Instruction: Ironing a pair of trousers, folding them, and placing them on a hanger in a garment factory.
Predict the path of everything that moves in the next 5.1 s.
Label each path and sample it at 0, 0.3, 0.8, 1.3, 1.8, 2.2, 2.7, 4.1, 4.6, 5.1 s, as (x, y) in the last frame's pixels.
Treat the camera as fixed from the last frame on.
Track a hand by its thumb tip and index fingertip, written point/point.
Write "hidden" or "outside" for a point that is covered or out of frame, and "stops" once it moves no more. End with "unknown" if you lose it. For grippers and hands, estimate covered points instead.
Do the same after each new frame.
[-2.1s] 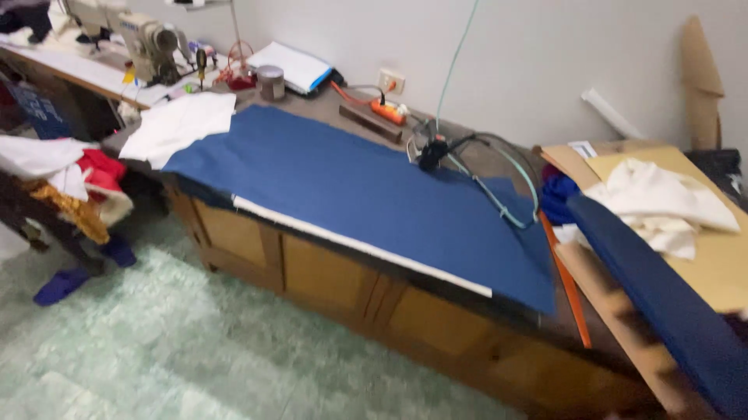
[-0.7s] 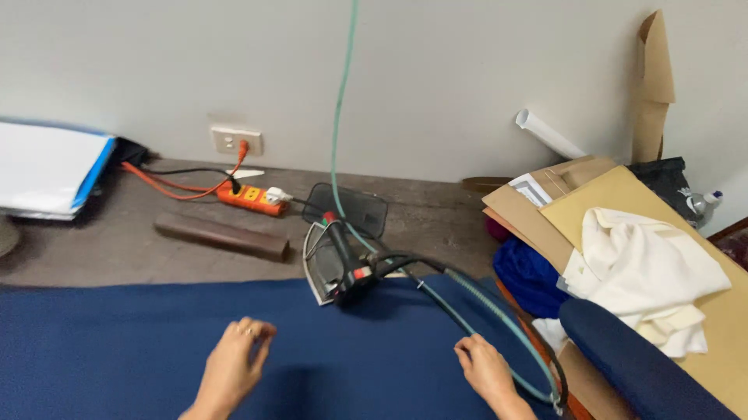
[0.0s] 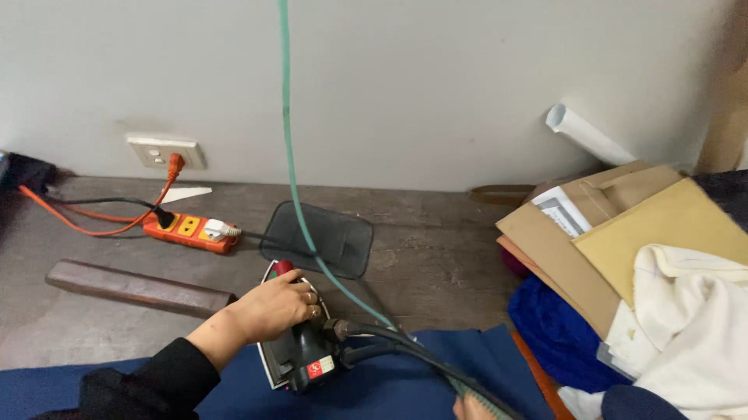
black steam iron: (296, 330) (291, 333) (315, 275) (337, 244) (329, 237) stops
green hose and black cord: (450, 376) (447, 287) (450, 183) stops
navy blue fabric: (339, 391) (339, 391) (339, 391) (339, 391) (339, 391) (339, 391) (339, 391) (339, 391) (339, 391) outside
left hand: (298, 311)/(305, 317) (282, 325)/(299, 318) (309, 276)/(318, 256) (329, 238)/(334, 222) (236, 382)/(228, 339) outside outside outside outside outside
right hand: (464, 416)/(473, 397) (454, 300)/(460, 301) (417, 287)/(415, 267) (429, 355)/(421, 345) (395, 294)/(393, 269) (373, 255)/(373, 215) (383, 255)/(383, 211) (397, 305)/(408, 262) outside outside

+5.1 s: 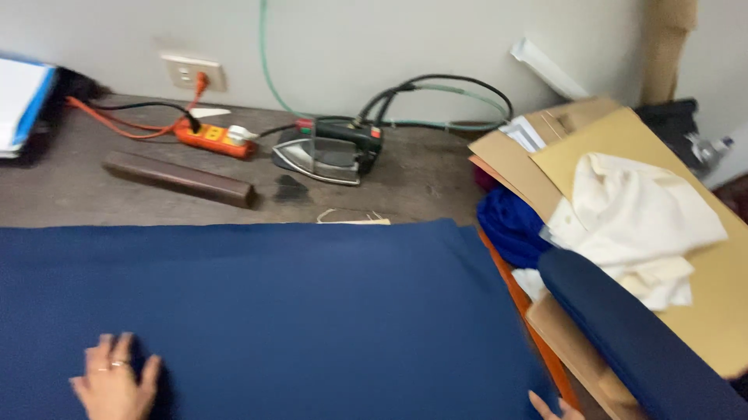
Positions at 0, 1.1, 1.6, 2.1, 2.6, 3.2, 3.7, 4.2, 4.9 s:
navy blue fabric: (280, 324) (97, 348) (43, 345) (56, 341) (44, 337) (46, 344) (189, 331) (148, 356) (175, 354)
left hand: (158, 362)/(126, 334) outside outside outside outside outside outside outside (54, 400)/(49, 336)
right hand: (523, 378)/(540, 383) (207, 360)/(210, 352) (249, 343)/(263, 334) (253, 336)/(261, 335) (247, 341)/(260, 338) (253, 332)/(268, 330) (379, 340)/(384, 341) (318, 381)/(348, 376) (316, 384)/(316, 392)

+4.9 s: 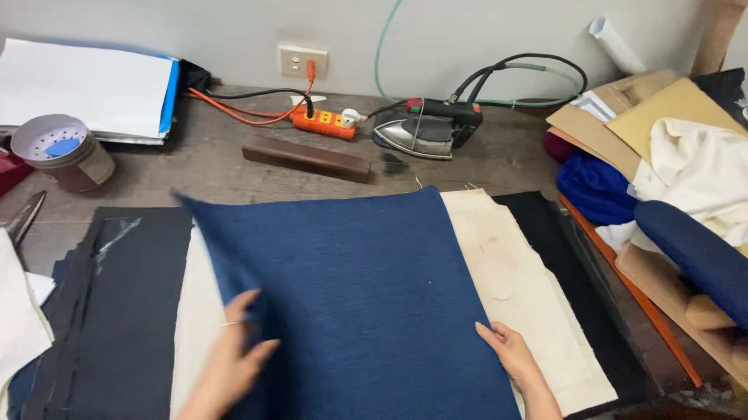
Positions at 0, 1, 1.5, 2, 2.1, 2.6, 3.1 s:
navy blue fabric: (356, 306) (371, 303) (331, 293) (330, 292) (330, 291) (326, 248) (326, 255)
left hand: (273, 346)/(256, 293) (321, 316)/(325, 311) (304, 319)/(294, 300) (273, 355)/(310, 332) (280, 365)/(307, 345) (275, 261)/(276, 284) (261, 283)/(271, 255)
right hand: (476, 324)/(472, 333) (425, 312)/(443, 291) (323, 367)/(314, 354) (399, 353)/(360, 332) (389, 351)/(358, 335) (368, 260)/(390, 276) (388, 256)/(375, 240)

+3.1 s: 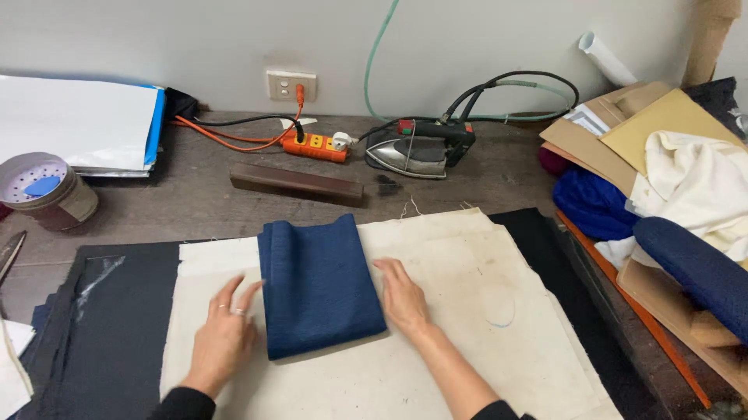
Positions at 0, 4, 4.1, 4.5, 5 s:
right hand: (385, 284)/(370, 268) outside outside outside outside

